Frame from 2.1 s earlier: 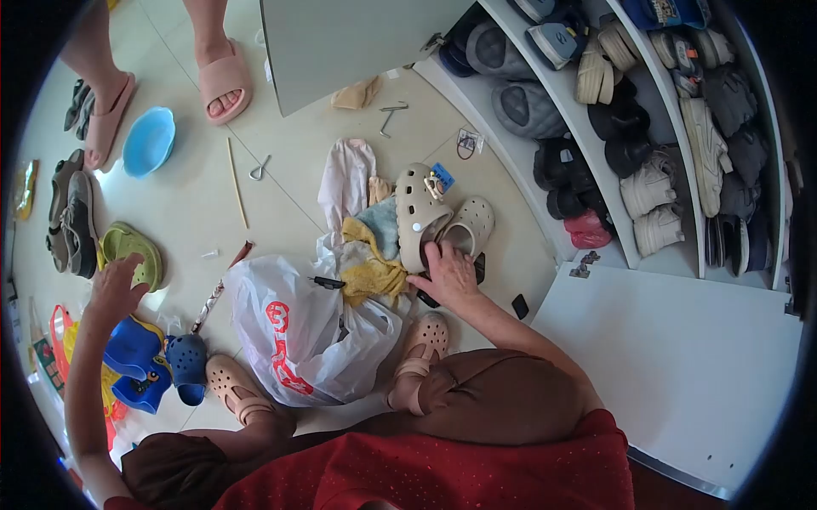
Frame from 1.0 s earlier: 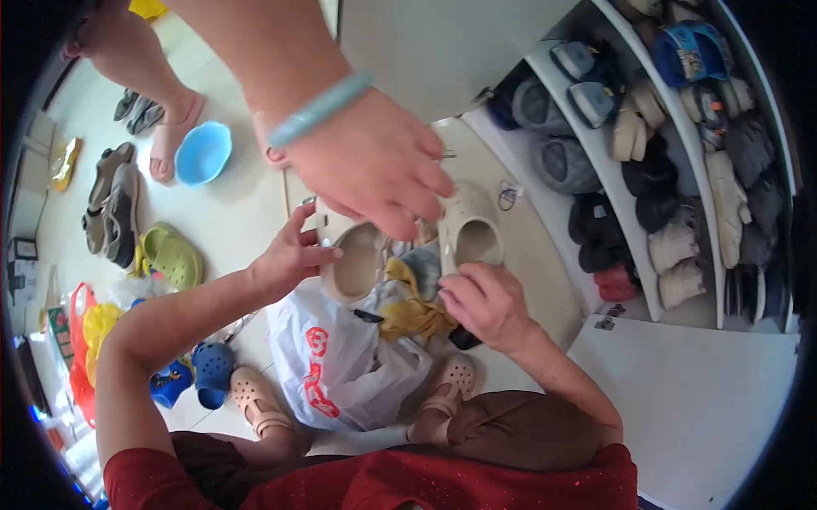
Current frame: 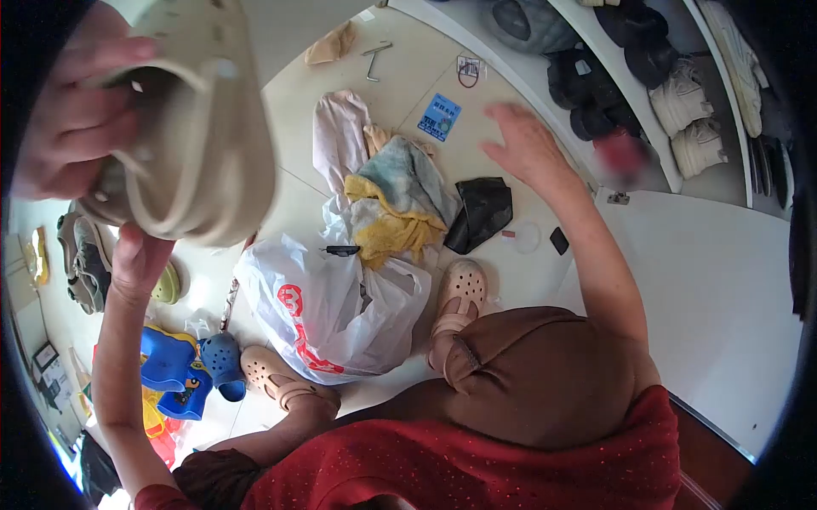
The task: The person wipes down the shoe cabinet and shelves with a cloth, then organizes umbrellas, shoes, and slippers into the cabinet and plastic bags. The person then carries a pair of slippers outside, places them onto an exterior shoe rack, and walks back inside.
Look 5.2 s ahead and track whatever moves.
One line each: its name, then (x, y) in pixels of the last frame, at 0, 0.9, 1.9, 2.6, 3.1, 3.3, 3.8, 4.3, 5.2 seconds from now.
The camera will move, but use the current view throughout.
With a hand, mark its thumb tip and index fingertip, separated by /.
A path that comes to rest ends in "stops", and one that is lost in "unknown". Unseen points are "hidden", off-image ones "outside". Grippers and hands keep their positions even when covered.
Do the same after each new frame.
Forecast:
bundle of yellow, blue and grey cloths: (396, 204) (396, 204) (396, 204) (396, 204) (396, 204) (396, 204) (474, 182) (347, 145) (307, 87)
white plastic bag with red logo: (334, 309) (334, 309) (334, 309) (334, 309) (334, 309) (334, 309) (334, 309) (335, 323) (301, 323)
pale pink fabric sleeve: (340, 138) (340, 138) (340, 138) (340, 138) (340, 138) (340, 138) (340, 138) (299, 195) (233, 255)
tan fabric sleeve: (375, 138) (375, 138) (375, 138) (375, 138) (375, 138) (375, 138) (375, 138) (314, 172) (240, 200)
blue card: (439, 117) (439, 117) (439, 117) (439, 117) (408, 118) (219, 237) stops
small clear packet: (471, 68) (471, 68) (471, 68) (471, 68) (385, 104) (191, 256) stops
left hand: (124, 229)/(157, 163) (307, 323)/(330, 269) (329, 275)/(352, 233) (220, 69)/(182, 26) (233, 78)/(202, 34) (234, 89)/(206, 42) (331, 358)/(367, 318) (300, 395)/(308, 391) (280, 391)/(286, 385)
right hand: (483, 153)/(489, 114) (482, 204)/(490, 178) unknown

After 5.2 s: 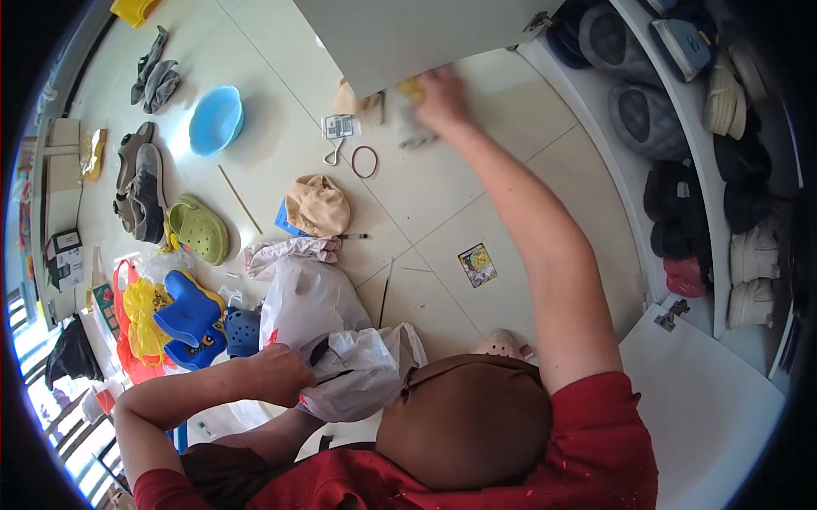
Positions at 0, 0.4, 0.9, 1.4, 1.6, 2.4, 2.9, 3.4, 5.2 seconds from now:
bundle of yellow, blue and grey cloths: (414, 108) (476, 246) (571, 296) (620, 297) (609, 238) (645, 291) (618, 298) (692, 215) (443, 212)
white plastic bag with red logo: (334, 342) (339, 346) (342, 348) (346, 346) (343, 343) (342, 347) (349, 343) (342, 347) (86, 286)
left hand: (291, 394)/(299, 390) (286, 386)/(297, 383) (290, 383)/(298, 380) (290, 384)/(302, 382) (292, 385)/(303, 382) (295, 382)/(307, 375) (296, 382)/(306, 373) (297, 381)/(311, 373) (59, 280)/(61, 283)
right hand: (418, 97)/(409, 71) (521, 281)/(524, 232) (559, 307)/(574, 284) (632, 288)/(637, 282) (599, 215)/(619, 223) (652, 276)/(663, 283) (639, 310)/(654, 297) (690, 220)/(720, 203) (459, 225)/(433, 193)

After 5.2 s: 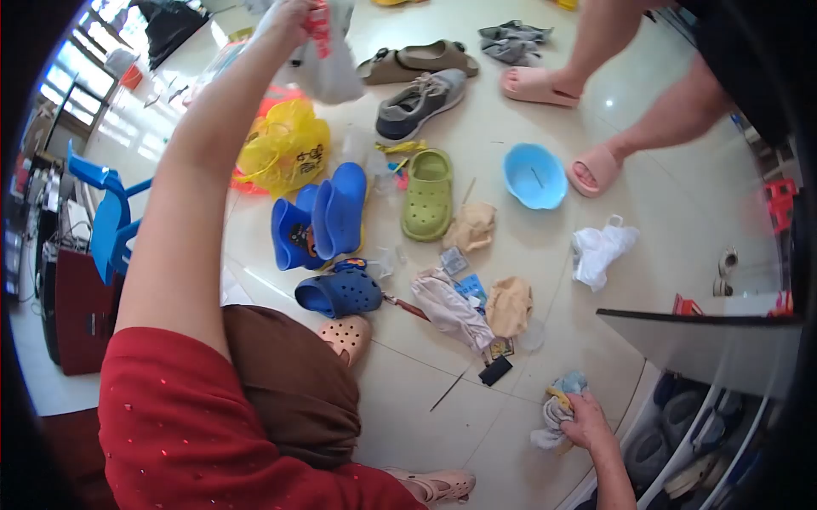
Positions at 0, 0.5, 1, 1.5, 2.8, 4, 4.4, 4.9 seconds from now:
bundle of yellow, blue and grey cloths: (559, 408) (518, 364) (536, 359) (547, 354) stops
white plastic bag with red logo: (322, 54) (330, 76) stops
pair of blue rain boots with yellow soles: (319, 219) (319, 219) (333, 215) (390, 254) (525, 333) (512, 268) stops
dark blue clog: (338, 295) (338, 295) (338, 295) (338, 295) (363, 230) (458, 216) (496, 141) (496, 141)
green clog: (428, 194) (428, 194) (428, 194) (428, 194) (428, 194) (428, 194) (428, 194) (431, 137)
left hand: (319, 1)/(317, 6) (288, 160)/(282, 159) (315, 218)/(312, 187) (366, 240)/(384, 205) (347, 238)/(355, 221) (353, 293)/(353, 281) (358, 285)/(364, 273) (411, 157)/(421, 152)
right hand: (568, 426)/(570, 398) (532, 377)/(540, 348) (544, 382)/(550, 349) (425, 351)/(479, 285) (539, 342)/(562, 330) (501, 354)/(512, 347) (504, 354)/(511, 351) (488, 346)/(499, 339)

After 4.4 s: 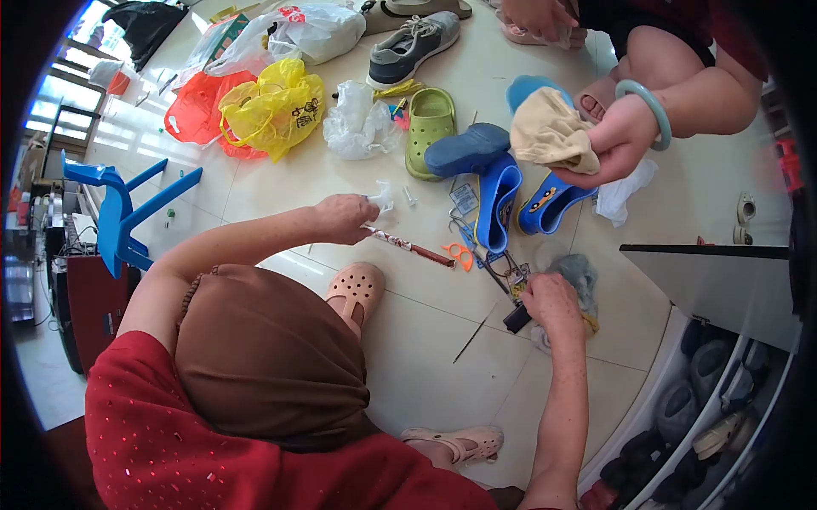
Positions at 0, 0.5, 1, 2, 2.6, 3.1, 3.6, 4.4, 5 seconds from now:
bundle of yellow, blue and grey cloths: (572, 296) (572, 296) (572, 296) (558, 307) (567, 299) stops
green clog: (430, 131) (427, 72) (433, 53) (457, 72) stops
yellow plastic bag: (272, 108) (272, 108) (272, 108) (272, 108) (283, 123) (398, 178) (404, 194) (431, 182) (433, 193)
left hand: (366, 232)/(371, 218) (408, 93)/(417, 87) (417, 63)/(419, 49) (352, 228)/(361, 213) (311, 126)/(304, 120) (397, 177)/(395, 175) (380, 207)/(392, 174) (377, 228)/(390, 216) (383, 179)/(398, 140)
right hand: (527, 295)/(534, 292) (509, 286)/(520, 278) (511, 290)/(523, 279) (569, 294)/(589, 274) (438, 282)/(454, 262) (440, 226)/(454, 205) (465, 263)/(483, 227) (428, 257)/(426, 247) (539, 208)/(553, 181)

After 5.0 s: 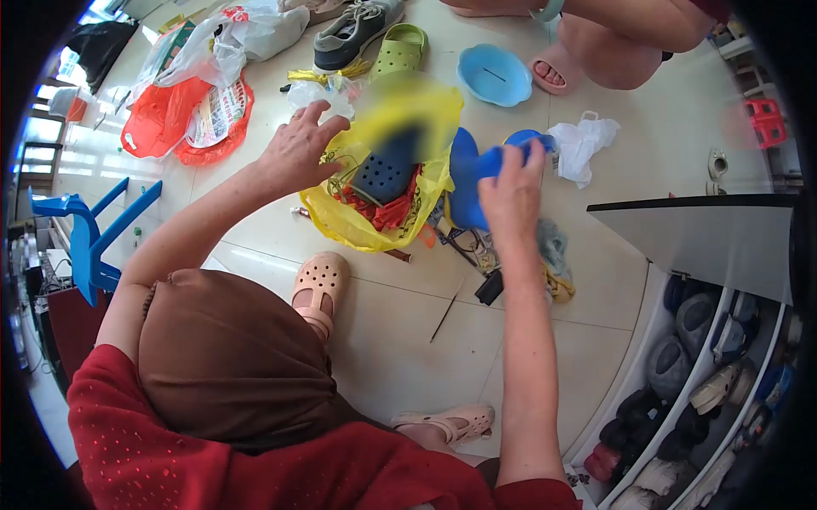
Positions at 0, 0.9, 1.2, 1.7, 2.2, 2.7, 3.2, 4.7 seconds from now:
pair of blue rain boots with yellow soles: (488, 176) (477, 198) (457, 175) (454, 191) (643, 312) (565, 377) (560, 374) hidden
yellow plastic bag: (383, 172) (361, 193) (362, 168) (363, 165) (406, 148) stops
left hand: (331, 165)/(342, 123) (359, 117)/(355, 125) (351, 108)/(355, 119) (338, 118)/(337, 121) (351, 101)/(360, 84) (550, 367)/(577, 345) (535, 395)/(572, 359) (750, 388)/(759, 351)
right hand: (495, 175)/(507, 146) (528, 199)/(537, 175) (505, 183)/(507, 161) (521, 178)/(526, 151) (715, 330)/(722, 302) (599, 396)/(598, 394) (541, 400)/(583, 396) unknown

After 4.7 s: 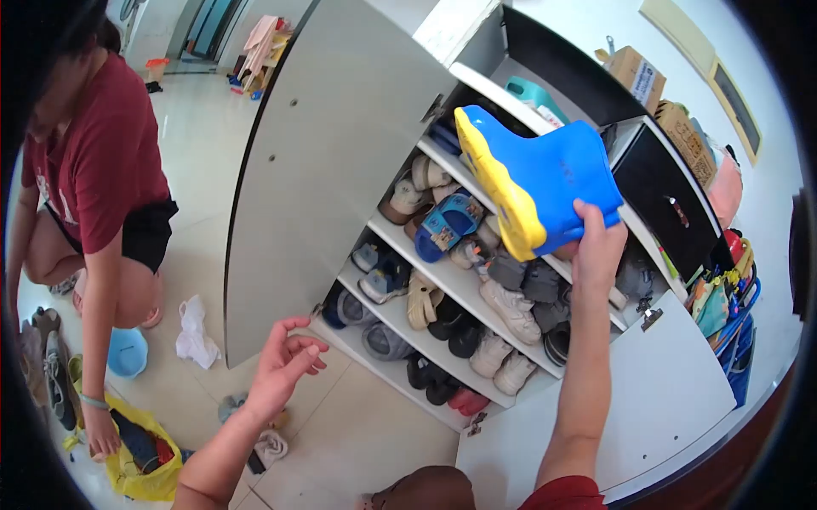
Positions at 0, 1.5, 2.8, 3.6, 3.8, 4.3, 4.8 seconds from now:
pair of blue rain boots with yellow soles: (536, 181) (605, 243) (602, 241) (601, 238) (604, 237) (600, 228) hidden
left hand: (316, 348)/(308, 322) (577, 277)/(626, 251) (585, 239)/(616, 222) (584, 229)/(588, 220) (589, 232)/(604, 216) (587, 213)/(588, 203) unknown
right hand: (582, 199)/(580, 193) (623, 262)/(616, 255) (619, 252)/(623, 234) (591, 259)/(617, 241) (592, 265)/(621, 243) (593, 256)/(614, 235) unknown

